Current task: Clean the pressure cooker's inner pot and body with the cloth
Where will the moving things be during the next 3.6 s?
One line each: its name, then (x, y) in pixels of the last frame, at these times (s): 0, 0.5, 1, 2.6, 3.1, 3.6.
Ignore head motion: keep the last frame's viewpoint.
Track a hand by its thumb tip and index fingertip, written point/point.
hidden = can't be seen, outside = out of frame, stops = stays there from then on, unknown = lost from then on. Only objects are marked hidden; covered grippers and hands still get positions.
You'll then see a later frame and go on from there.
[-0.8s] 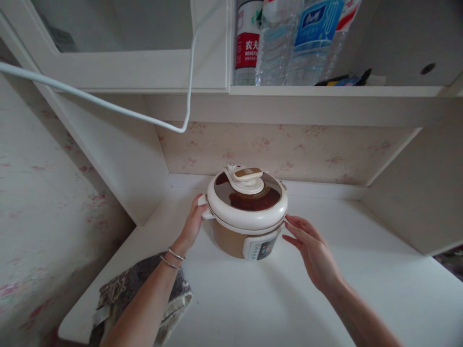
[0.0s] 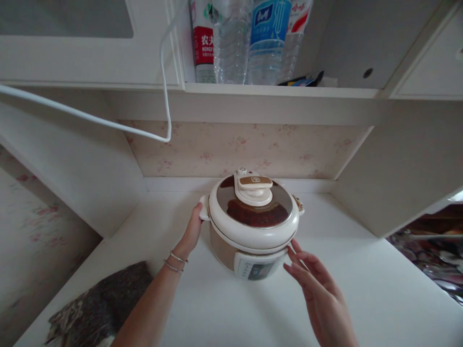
gold and white pressure cooker body: (251, 244) (250, 246) (240, 223) (234, 221) stops
white and brown cooker lid: (254, 206) (252, 207) (241, 190) hidden hidden (235, 189)
left hand: (204, 203)/(212, 199) (198, 204)/(208, 202) (197, 191)/(204, 190) (199, 188)/(202, 192) (198, 192)/(201, 194) (196, 192)/(201, 195)
right hand: (296, 263)/(298, 259) (287, 264)/(288, 259) (267, 230)/(268, 228) unknown

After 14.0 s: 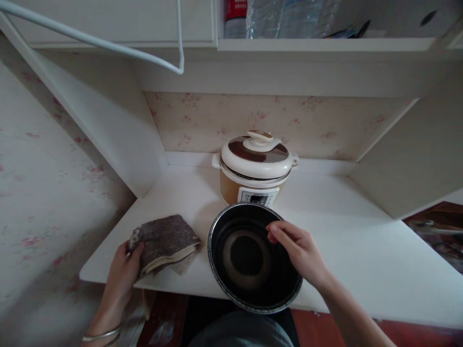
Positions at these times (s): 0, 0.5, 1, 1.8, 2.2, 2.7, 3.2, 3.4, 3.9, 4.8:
black inner pot: (254, 257) (267, 266) (267, 266) (264, 253) (262, 259) stops
gray-brown patterned cloth: (165, 244) (249, 220) (296, 241) (268, 294) (284, 286) (240, 292) (335, 244) (321, 221) (228, 223) (251, 234)
left hand: (143, 240)/(139, 239) (243, 249)/(238, 222) (210, 233)/(206, 229) (215, 231)/(215, 232) (214, 231)/(216, 231) (216, 230)/(217, 229) (215, 231)/(218, 228) (216, 231)/(220, 228) (215, 241)/(222, 241) (216, 232)/(220, 228)
right hand: (272, 228)/(267, 234) (256, 259)/(244, 206) (295, 264)/(286, 229) (281, 318)/(271, 296) (296, 324)/(282, 286) (253, 321)/(240, 301) (355, 249)/(353, 261) (320, 235)/(326, 223) (221, 242)/(219, 219) (254, 244)/(254, 232)

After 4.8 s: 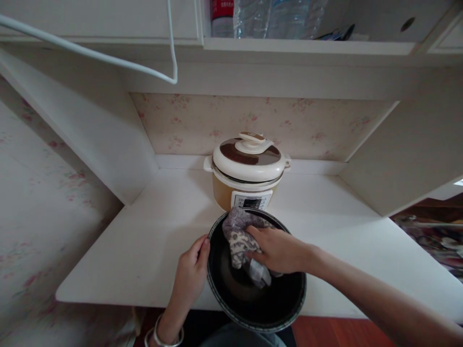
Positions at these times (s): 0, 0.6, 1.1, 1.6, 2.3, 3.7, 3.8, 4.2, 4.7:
gray-brown patterned cloth: (245, 241) (239, 289) (254, 235) (226, 247) (244, 288) (258, 249) (255, 244) (230, 260) (251, 267)
right hand: (248, 252)/(248, 238) (239, 310)/(233, 301) (265, 260)/(262, 259) (233, 255)/(236, 254) (245, 295)/(247, 287) (263, 271)/(263, 270) (261, 264)/(260, 265) (233, 259)/(233, 255) (274, 292)/(263, 274)

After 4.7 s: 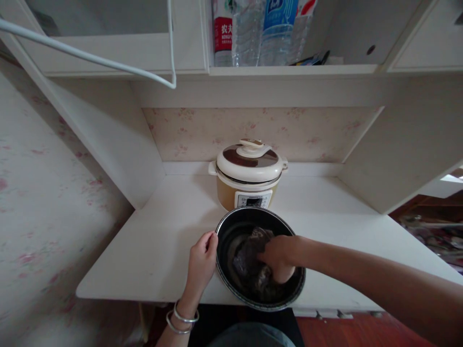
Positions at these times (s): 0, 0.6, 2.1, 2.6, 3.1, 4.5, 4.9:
gray-brown patterned cloth: (255, 260) (241, 257) (259, 257) (234, 246) (231, 253) (253, 252) (233, 238)
right hand: (277, 281)/(266, 267) (233, 236)/(229, 241) (271, 266)/(272, 265) (239, 253)/(236, 249) (243, 278)/(232, 265) (255, 275)/(236, 262) (231, 273)/(234, 272)

